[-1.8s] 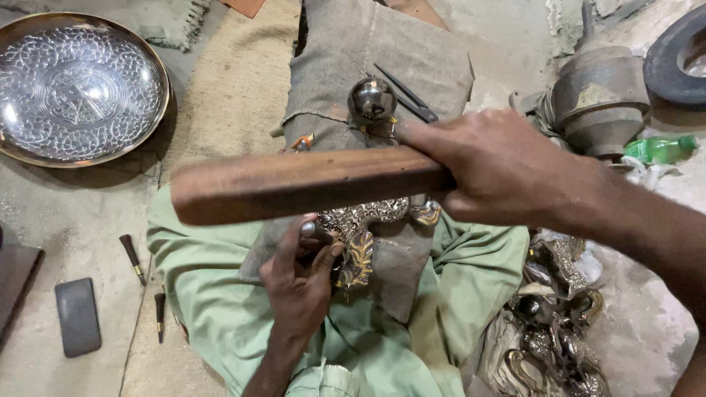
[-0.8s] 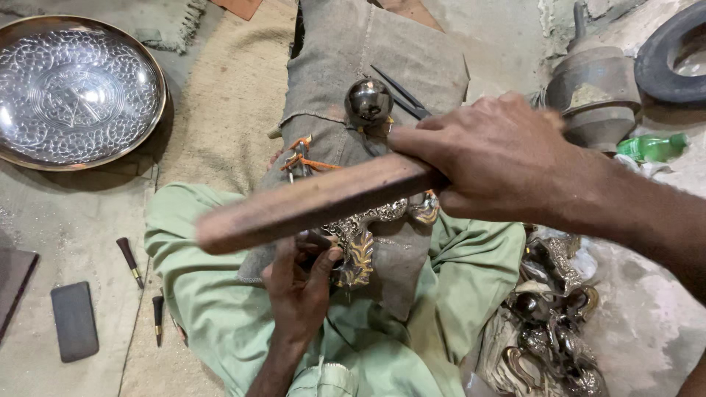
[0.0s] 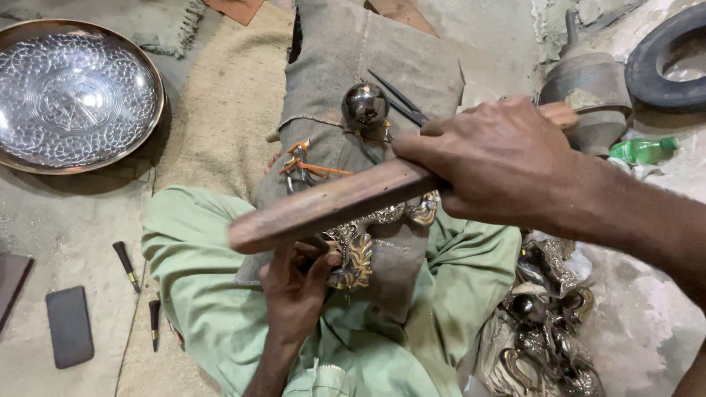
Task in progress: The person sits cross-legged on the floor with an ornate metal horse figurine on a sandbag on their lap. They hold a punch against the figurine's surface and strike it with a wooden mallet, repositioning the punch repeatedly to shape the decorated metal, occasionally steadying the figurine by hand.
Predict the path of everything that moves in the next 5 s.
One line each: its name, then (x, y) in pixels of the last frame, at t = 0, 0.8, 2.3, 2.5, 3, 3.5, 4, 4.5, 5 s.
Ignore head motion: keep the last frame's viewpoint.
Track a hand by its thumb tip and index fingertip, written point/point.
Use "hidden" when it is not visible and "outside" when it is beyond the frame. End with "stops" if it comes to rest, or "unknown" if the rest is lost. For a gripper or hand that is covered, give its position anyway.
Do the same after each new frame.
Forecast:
wooden mallet: (397, 181) (442, 156) (446, 230) (469, 248) (466, 245) (480, 245) (494, 231) (452, 218) (488, 208)
dark-handled punch: (314, 248) (305, 240) (408, 210) (412, 213) (409, 213) (407, 206) (406, 198) (402, 196) (403, 192)
ornate metal horse figurine: (364, 223) (342, 191) (355, 234) stops
left hand: (332, 256)/(316, 233) (331, 245)/(295, 221) (371, 208)/(429, 199) (373, 208)/(432, 202) (373, 215)/(424, 202) (371, 208)/(425, 193) (369, 204)/(423, 181) (371, 201)/(423, 181) (377, 200)/(420, 176)
right hand: (446, 175)/(423, 165) (410, 206)/(422, 195) (426, 256)/(454, 236) (425, 253)/(444, 254) (433, 256)/(459, 253) (435, 253)/(464, 239) (445, 247)/(466, 237) (452, 240)/(480, 223) (457, 233)/(482, 217)

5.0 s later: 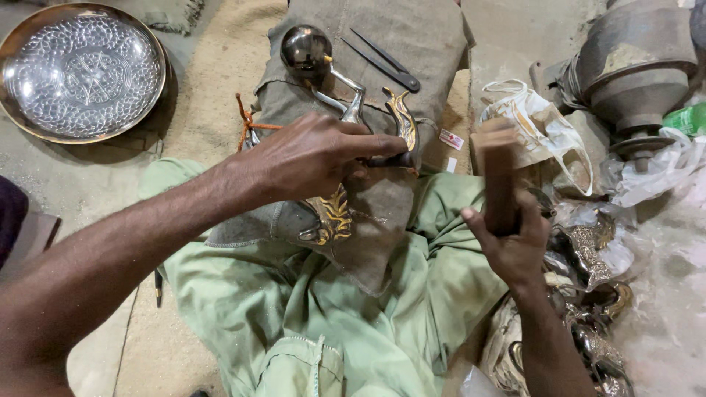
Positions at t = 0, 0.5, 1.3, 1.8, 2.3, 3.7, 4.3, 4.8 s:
wooden mallet: (499, 185) (514, 165) (489, 164) (507, 138) (460, 153) (465, 118) (449, 120) (462, 114)
dark-handled punch: (388, 161) (384, 155) (374, 153) (369, 153) (363, 152) (344, 146) stops
left hand: (361, 170)/(406, 143) (364, 173)/(399, 136) (364, 178)/(391, 134) (338, 167)/(379, 127) (341, 170)/(370, 125) (337, 172)/(337, 118) (339, 173)/(331, 113) (339, 177)/(333, 120)
right hand: (463, 212)/(492, 195) (474, 200)/(506, 173) (474, 198)/(500, 166) (472, 191)/(499, 164) (472, 181)/(498, 143) (493, 150)/(489, 99) (504, 143)/(486, 98) (488, 160)/(483, 113)

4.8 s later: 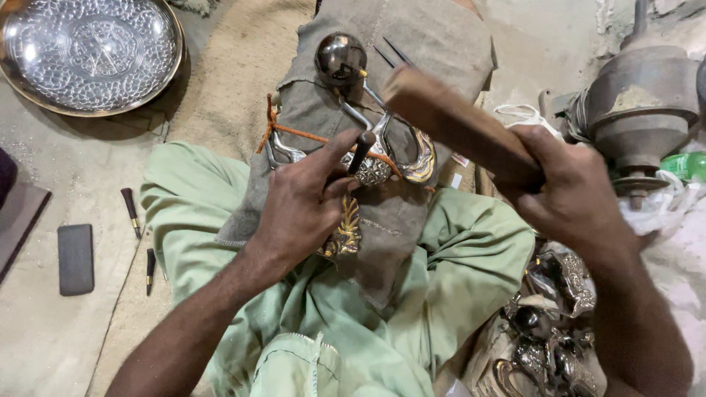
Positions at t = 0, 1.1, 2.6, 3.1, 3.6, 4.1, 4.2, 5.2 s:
wooden mallet: (480, 135) (467, 241) (500, 230) (468, 210) (503, 193) (464, 174) (510, 168) (513, 138)
dark-handled punch: (360, 154) (413, 200) (406, 181) (397, 175) (395, 173) (384, 171) (388, 170) (373, 165)
left hand: (353, 183)/(358, 127) (375, 188)/(435, 188) (385, 193)/(433, 165) (373, 189)/(423, 157) (368, 189)/(417, 154) (376, 197)/(411, 152) (374, 197)/(405, 154) (354, 188)/(379, 144)
right hand: (500, 182)/(501, 136) (451, 263)/(487, 253) (466, 253)/(502, 232) (475, 240)/(509, 216) (489, 221)/(515, 192) (489, 191)/(510, 162) (488, 189)/(503, 163) (490, 166)/(501, 139)

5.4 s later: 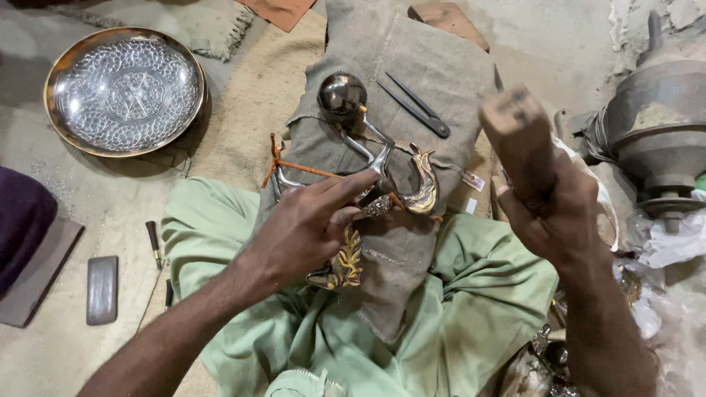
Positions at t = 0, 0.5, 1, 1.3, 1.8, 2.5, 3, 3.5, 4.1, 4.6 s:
wooden mallet: (526, 157) (477, 178) (481, 167) (475, 178) (516, 180) (488, 180) (541, 184) (466, 147) (466, 188) (449, 182)
dark-handled punch: (370, 196) (357, 200) (357, 196) (354, 199) (283, 172) (304, 153) (291, 212) (338, 245) (306, 126) (316, 115)
ornate metal horse figurine: (368, 207) (368, 207) (368, 207) (368, 207) (368, 207) (353, 212) (374, 217) (367, 218) (345, 218) (350, 215)
left hand: (356, 214)/(378, 170) (352, 216)/(361, 168) (344, 216)/(355, 173) (348, 216)/(347, 170) (305, 198)/(276, 146) (305, 185)/(312, 132) (310, 231)/(293, 195) (344, 270)/(337, 238) (313, 148)/(318, 102) (321, 135)/(339, 102)
right hand: (507, 181)/(515, 158) (502, 185)/(500, 148) (506, 186)/(501, 151) (500, 185)/(496, 156) (527, 206)/(525, 166) (455, 218)/(461, 196) (513, 235)/(530, 201) (469, 207)/(482, 178) (434, 232)/(442, 190) (424, 233)/(431, 192)

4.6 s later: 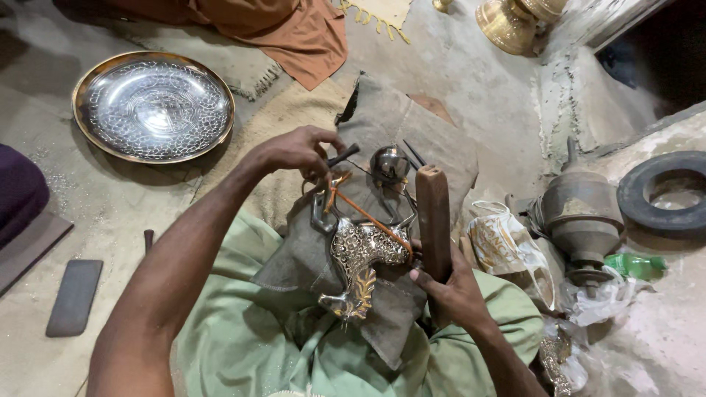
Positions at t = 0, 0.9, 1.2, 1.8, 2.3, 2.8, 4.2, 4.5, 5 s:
wooden mallet: (435, 234) (449, 240) (444, 245) (455, 239) (427, 237) (375, 197) (408, 226) (455, 226) (463, 234)
dark-handled punch: (338, 160) (267, 177) (295, 263) (271, 258) (293, 266) (315, 273) hidden hidden hidden
ornate metal horse figurine: (367, 245) (370, 251) (362, 251) (366, 258) (356, 273) stops
left hand: (341, 176)/(357, 153) (284, 199)/(278, 164) (314, 275)/(292, 243) (296, 275)/(274, 242) (335, 284)/(319, 261) (332, 281)/(312, 260) (336, 286)/(329, 264) (335, 285)/(324, 273) (334, 286)/(328, 270)
right hand: (411, 275)/(418, 241) (420, 280)/(429, 243) (416, 287)/(422, 248) (422, 280)/(425, 248) (453, 255)/(436, 206) (418, 195)/(382, 166) (452, 216)/(441, 189) (468, 217)/(455, 190) (472, 230)/(458, 208)

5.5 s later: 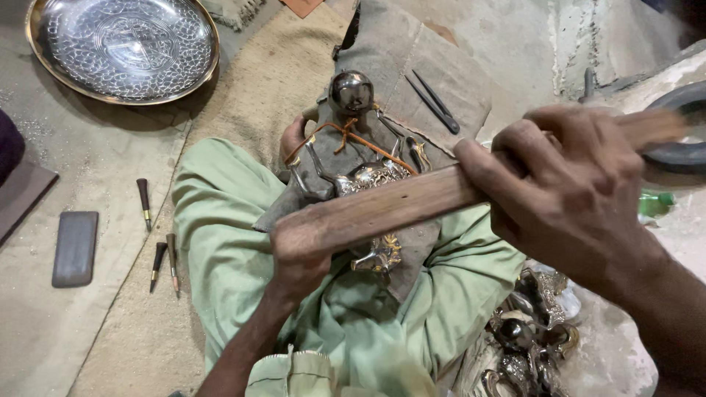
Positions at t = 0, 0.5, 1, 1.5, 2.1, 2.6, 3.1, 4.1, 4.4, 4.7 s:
wooden mallet: (463, 184) (450, 183) (457, 183) (492, 189) (469, 196) (468, 189) (471, 163) (485, 173) (483, 180) (508, 181)
dark-handled punch: hidden hidden hidden hidden hidden (339, 213) (351, 186) (357, 194) (356, 199) hidden
left hand: (332, 228)/(343, 223) (337, 224)/(339, 215) (339, 222)/(337, 204) (346, 221)/(343, 211) (342, 224)/(341, 196) (343, 221)/(342, 199) (347, 202)/(354, 174) (355, 204)/(359, 181) (356, 202)/(358, 185) (359, 205)/(364, 188)
right hand: (477, 172)/(469, 144) (492, 181)/(485, 145) (489, 183)/(482, 157) (494, 183)/(488, 156) (489, 187)/(492, 154) (491, 188)/(500, 154) (499, 175)/(495, 142) (504, 174)/(499, 145) (501, 177)/(502, 150) (509, 175)/(503, 150)

